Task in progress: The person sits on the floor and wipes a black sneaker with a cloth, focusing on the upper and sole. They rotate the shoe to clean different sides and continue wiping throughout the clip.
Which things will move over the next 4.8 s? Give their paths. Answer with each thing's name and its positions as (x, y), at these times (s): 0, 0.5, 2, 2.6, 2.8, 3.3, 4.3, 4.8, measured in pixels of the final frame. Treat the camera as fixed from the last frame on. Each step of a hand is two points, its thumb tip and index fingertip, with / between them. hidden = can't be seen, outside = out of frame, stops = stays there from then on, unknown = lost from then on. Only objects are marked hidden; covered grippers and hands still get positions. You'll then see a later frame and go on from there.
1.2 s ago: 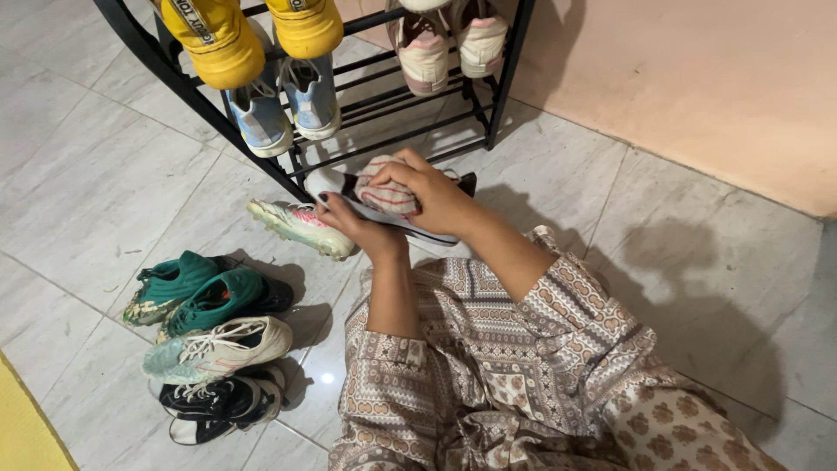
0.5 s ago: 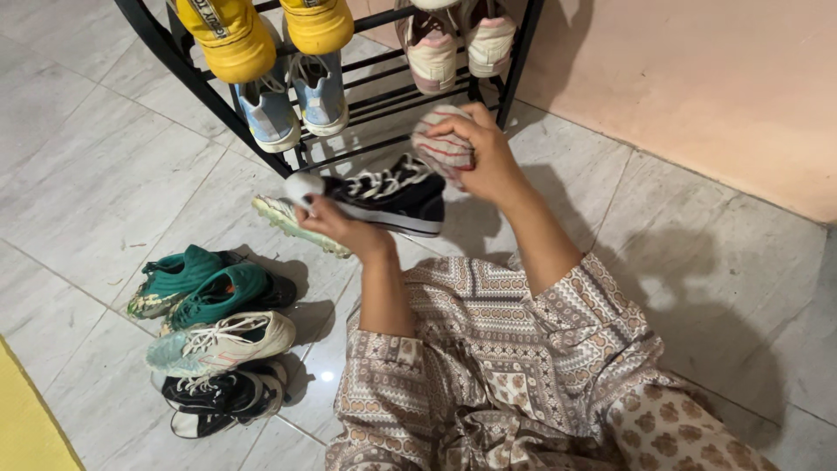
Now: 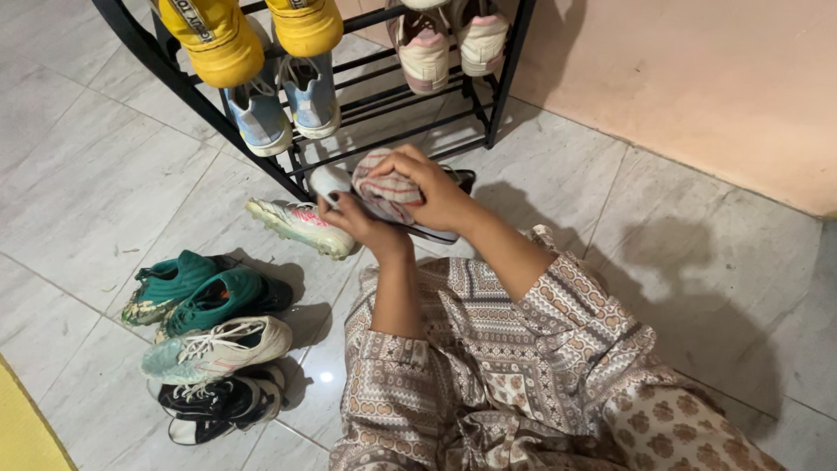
black sneaker with white toe cap and laces: (386, 211) (358, 200) (364, 199) (375, 211) (363, 205) (366, 200) (360, 200) (416, 212)
red-striped cloth: (386, 187) (444, 184) (432, 159) (384, 192) (402, 197) (443, 149) (435, 191) (409, 156)
left hand: (338, 198)/(329, 187) (289, 212)/(292, 200) (297, 209)/(293, 195) (321, 203)/(320, 191) (300, 211)/(296, 198) (303, 206)/(294, 195) (283, 219)/(283, 193) (381, 180)/(366, 158)
right hand: (392, 205)/(375, 177) (457, 202)/(434, 181) (436, 186)/(421, 158) (389, 217)/(372, 190) (417, 219)/(391, 200) (440, 171)/(435, 142) (453, 212)/(425, 189) (398, 171)/(396, 144)

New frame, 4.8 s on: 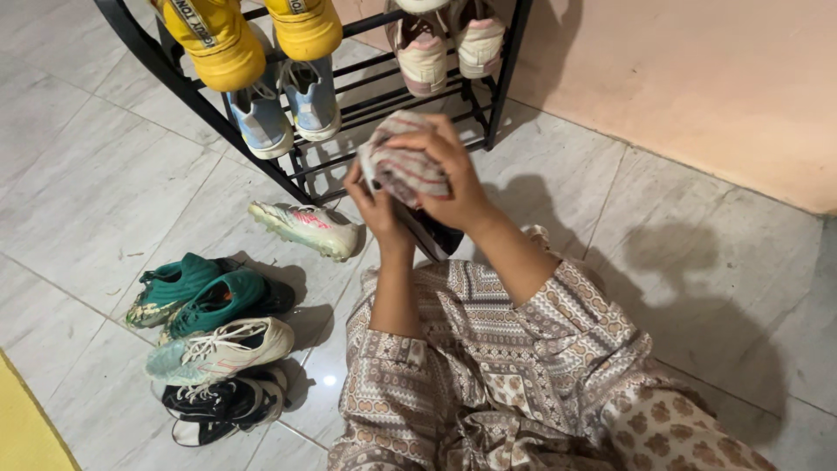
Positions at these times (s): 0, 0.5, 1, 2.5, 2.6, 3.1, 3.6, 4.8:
black sneaker with white toe cap and laces: (413, 213) (432, 212) (403, 204) (419, 223) (412, 221) (362, 212) (355, 203) (378, 199)
red-striped cloth: (405, 157) (424, 140) (435, 150) (414, 149) (406, 154) (415, 182) (442, 160) (488, 192)
left hand: (378, 181)/(363, 160) (404, 195)/(389, 159) (352, 187)/(341, 164) (357, 198)/(369, 166) (340, 200)/(356, 172) (277, 225)/(311, 166) (281, 226)/(283, 217) (296, 220)/(312, 186)
right hand: (395, 172)/(392, 146) (428, 151)/(416, 124) (435, 171)/(426, 139) (403, 158)/(403, 133) (404, 165)/(398, 138) (418, 202)/(408, 175) (444, 175)/(430, 147) (466, 207)/(452, 158)

